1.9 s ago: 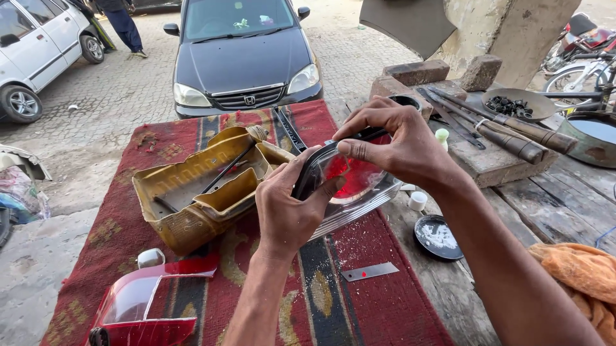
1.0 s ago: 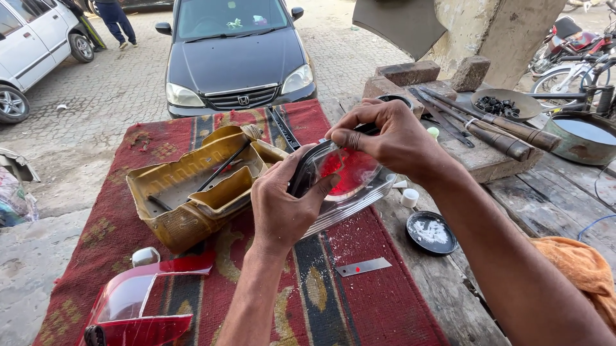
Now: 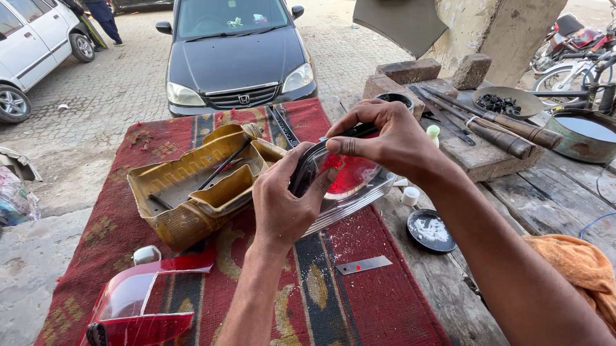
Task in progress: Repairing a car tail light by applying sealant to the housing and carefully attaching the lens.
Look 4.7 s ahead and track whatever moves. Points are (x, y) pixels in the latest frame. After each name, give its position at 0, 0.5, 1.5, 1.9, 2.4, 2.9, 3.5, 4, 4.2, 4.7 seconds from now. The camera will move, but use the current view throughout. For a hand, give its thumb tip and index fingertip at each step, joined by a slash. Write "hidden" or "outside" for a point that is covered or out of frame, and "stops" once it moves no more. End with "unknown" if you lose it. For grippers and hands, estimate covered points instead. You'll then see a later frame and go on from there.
left hand: (337, 170)/(317, 146) (335, 169)/(314, 145) (337, 170)/(317, 145) (334, 168)/(317, 144) (335, 169)/(318, 145) (332, 168)/(317, 145) (332, 168)/(315, 144) (328, 160)/(316, 147) (334, 155)/(325, 149) (329, 154)/(322, 148)
right hand: (325, 148)/(328, 139) (331, 127)/(334, 138) (326, 148)/(328, 139) (338, 126)/(332, 136) (338, 155)/(330, 136) (338, 158)/(331, 135) (338, 162)/(331, 135) (328, 162)/(326, 138) (330, 161)/(326, 137) (322, 161)/(322, 137)

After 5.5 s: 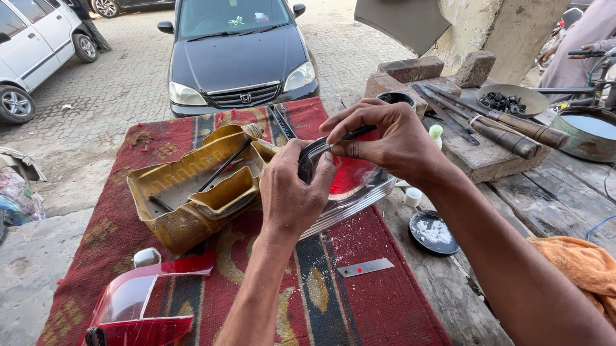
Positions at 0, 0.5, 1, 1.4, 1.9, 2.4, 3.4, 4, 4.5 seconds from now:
right hand: (327, 154)/(332, 142) (340, 137)/(342, 129) (339, 137)/(340, 128) (337, 140)/(341, 128) (344, 138)/(343, 130) (355, 154)/(356, 141) (342, 152)/(333, 147) (360, 136)/(348, 132) (371, 163)/(359, 156)

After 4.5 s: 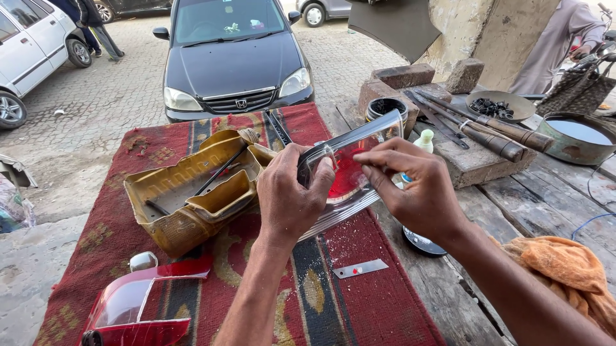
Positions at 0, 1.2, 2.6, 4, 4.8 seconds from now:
car tail light with round red lens: (345, 178) (346, 177) (361, 178) (323, 204) (318, 203)
left hand: (326, 161)/(314, 160) (325, 159)/(315, 157) (341, 181)/(328, 173) (298, 170)/(297, 170) (295, 173)/(291, 171)
right hand: (365, 165)/(353, 159) (361, 270)/(355, 272) (389, 227)/(390, 231) (316, 175)/(302, 142) (298, 172)/(285, 158)

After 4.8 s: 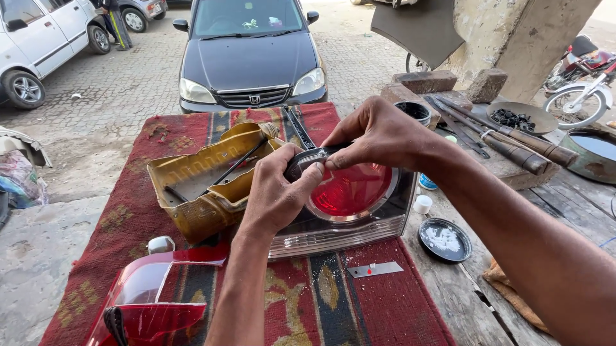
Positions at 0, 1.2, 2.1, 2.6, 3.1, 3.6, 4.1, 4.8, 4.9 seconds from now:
long metal file with dark handle: (488, 136) (488, 136) (461, 104) (345, 169) (352, 183) (358, 174) (354, 182) (355, 182) (360, 179)
left hand: (320, 169)/(315, 167) (313, 159)/(311, 163) (320, 158)/(319, 167) stops
right hand: (325, 168)/(312, 153) (435, 156)/(432, 146) (452, 138)/(470, 118) (364, 229)/(367, 182) (367, 235)/(367, 188) (372, 240)/(380, 194) (370, 243)/(375, 197) (372, 239)/(373, 194) (374, 242)/(379, 196)

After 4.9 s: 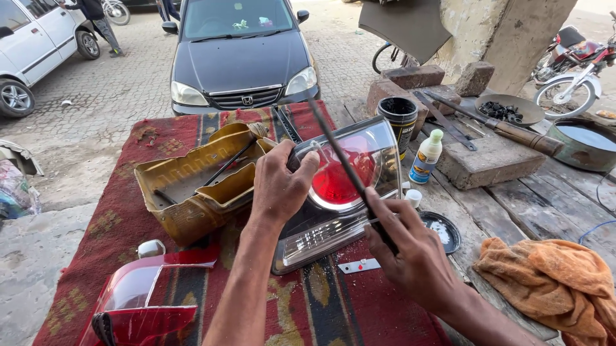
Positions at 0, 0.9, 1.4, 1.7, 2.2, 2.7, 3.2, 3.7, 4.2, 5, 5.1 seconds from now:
car tail light with round red lens: (338, 192) (339, 192) (339, 192) (339, 192) (340, 192) (342, 194) (345, 193) (344, 192) (290, 175) (335, 194) (336, 197)
long metal file with dark handle: (350, 173) (355, 172) (351, 171) (353, 167) (354, 168) (470, 85) (467, 123) (469, 127) stops
small white glue bottle with nozzle: hidden hidden hidden hidden hidden hidden hidden hidden (383, 171) (413, 125) (391, 135)
left hand: (313, 156)/(310, 165) (323, 157)/(305, 164) (321, 157)/(302, 167) (320, 157)/(302, 167) (323, 155)/(305, 163) (321, 159)/(310, 163) (323, 159)/(315, 162) (321, 157)/(311, 162) (243, 132)/(229, 151) (315, 158)/(304, 162) (315, 159)/(304, 163)
right hand: (366, 235)/(370, 189) (370, 233)/(374, 188) (369, 230)/(372, 186) (372, 225)/(373, 181) (376, 229)/(375, 182) (460, 124)/(473, 95) (460, 131)/(464, 127) (417, 176)/(412, 172) (407, 177)/(408, 172) (407, 138)/(412, 118) (384, 149)/(388, 120)

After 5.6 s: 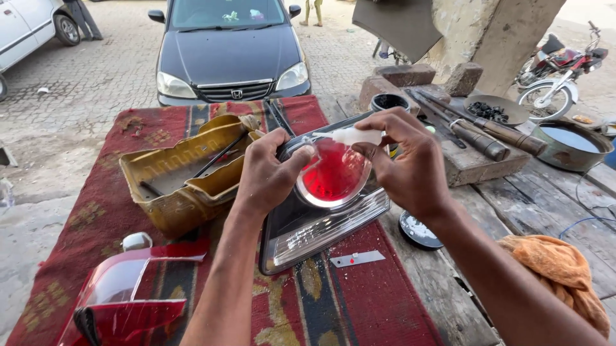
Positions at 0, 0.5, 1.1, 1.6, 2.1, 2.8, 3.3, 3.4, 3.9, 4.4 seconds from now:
small white glue bottle with nozzle: (354, 136) (350, 137) (349, 136) (348, 136) (348, 135) (349, 135) (382, 120) (410, 111) (430, 185) (429, 190)
right hand: (353, 144)/(357, 127) (349, 141)/(351, 127) (350, 134)/(350, 126) (349, 132)/(347, 125) (347, 131)/(346, 125) (349, 132)/(349, 125) (385, 129)/(397, 114) (408, 127)/(410, 107) (423, 192)/(432, 194) (417, 159)/(434, 146)

